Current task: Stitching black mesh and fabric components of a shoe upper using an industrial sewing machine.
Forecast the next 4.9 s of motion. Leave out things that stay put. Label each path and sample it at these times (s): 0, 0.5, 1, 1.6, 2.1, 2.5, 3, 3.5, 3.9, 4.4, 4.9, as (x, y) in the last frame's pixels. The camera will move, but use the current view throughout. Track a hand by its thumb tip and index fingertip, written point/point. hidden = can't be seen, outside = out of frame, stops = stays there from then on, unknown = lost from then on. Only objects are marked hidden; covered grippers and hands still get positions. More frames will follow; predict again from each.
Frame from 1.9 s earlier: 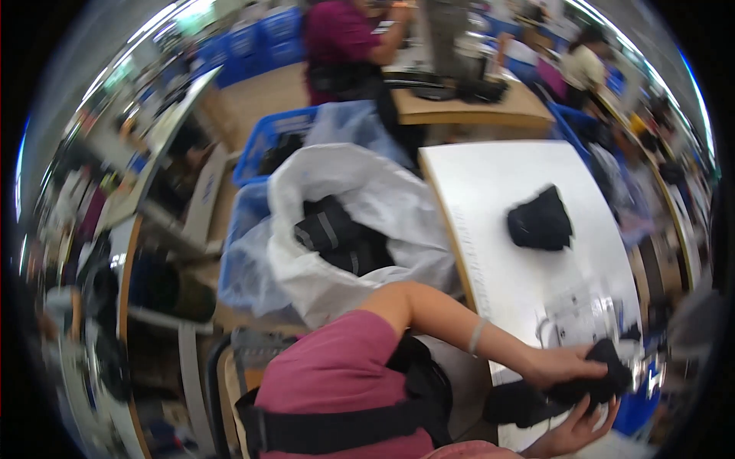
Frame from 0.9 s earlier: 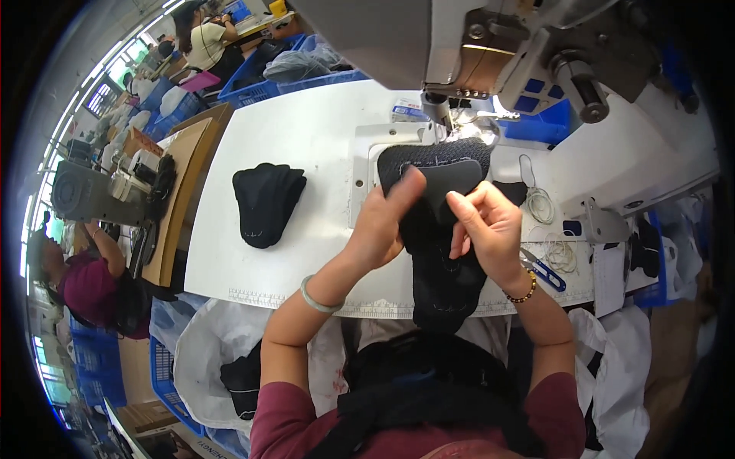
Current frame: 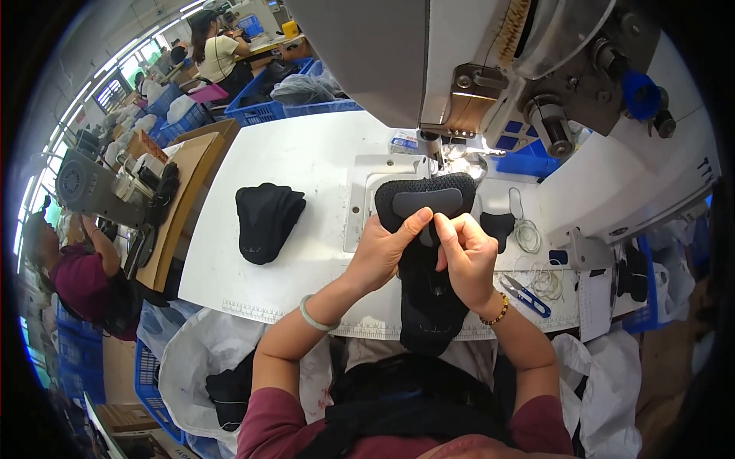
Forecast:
black mesh shoe tongue piece: (425, 213) (425, 215) (429, 221) (425, 224) (424, 227) (422, 227) (414, 205) (434, 196) stops
dark T-shaped overlay patch: (427, 204) (426, 204) (427, 206) (424, 202) (422, 200) (418, 199) (403, 178) (423, 174) (429, 179) stops
left hand: (422, 211)/(432, 208) (423, 209)/(433, 207) (423, 207)/(435, 207) (424, 205)/(428, 202) (420, 203)/(426, 210) (420, 207)/(427, 208) (401, 177)/(409, 174) (425, 169)/(429, 163) (423, 166)/(430, 164) (428, 169)/(432, 167) (433, 172)/(437, 166)
right hand: (439, 221)/(440, 240) (437, 221)/(440, 238) (473, 201)/(493, 217) (459, 201)/(458, 209) (453, 240)/(440, 240) (451, 240)/(430, 237) (429, 227)/(424, 197) (444, 215)/(446, 186) (445, 219)/(448, 188) (455, 210)/(456, 186) (464, 205)/(465, 186)

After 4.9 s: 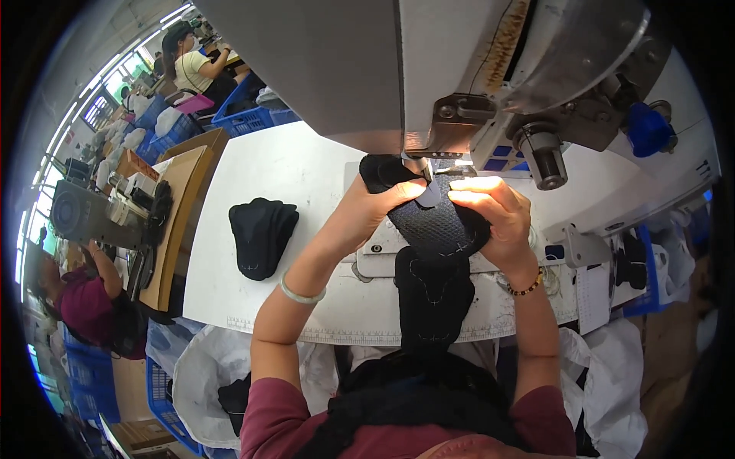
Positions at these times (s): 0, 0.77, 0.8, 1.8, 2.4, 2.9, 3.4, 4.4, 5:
dark T-shaped overlay patch: (420, 189) (422, 191) (421, 191) (406, 179) (409, 181) (402, 187) (392, 192) (399, 201) (424, 208)
left hand: (422, 185)/(426, 177) (417, 186)/(419, 180) (417, 185)/(418, 179) (409, 173)/(411, 159) (406, 176)/(412, 166) (405, 181)/(412, 176) (405, 192)/(410, 179) (401, 184)/(406, 176) (419, 199)/(419, 191)
right hand: (456, 214)/(455, 196) (452, 223)/(443, 199) (454, 222)/(444, 198) (453, 224)/(437, 201) (454, 220)/(441, 212) (456, 227)/(444, 212) (463, 213)/(452, 203) (464, 221)/(470, 215) (451, 211)/(441, 236)

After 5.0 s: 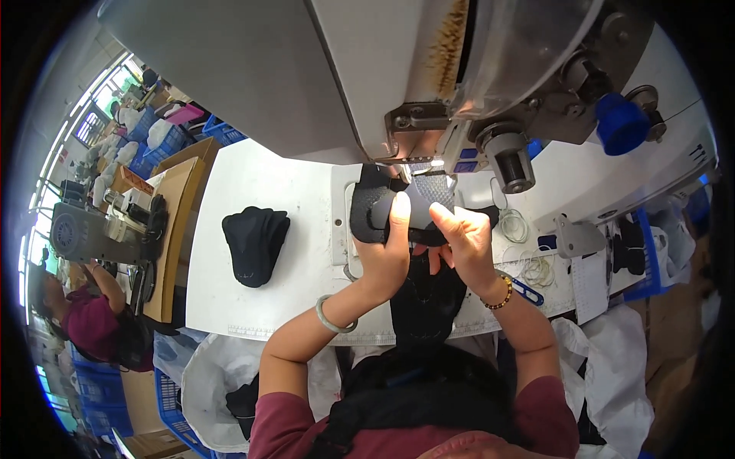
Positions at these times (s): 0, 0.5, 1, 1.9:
dark T-shaped overlay patch: (407, 209) (408, 209) (408, 205) (421, 205)
left hand: (401, 201)/(401, 192) (390, 229)/(393, 204) (399, 233)/(400, 185) (402, 221)/(415, 208)
right hand: (433, 210)/(426, 236) (431, 213)/(423, 221) (423, 217)/(420, 220) (451, 217)/(444, 207)

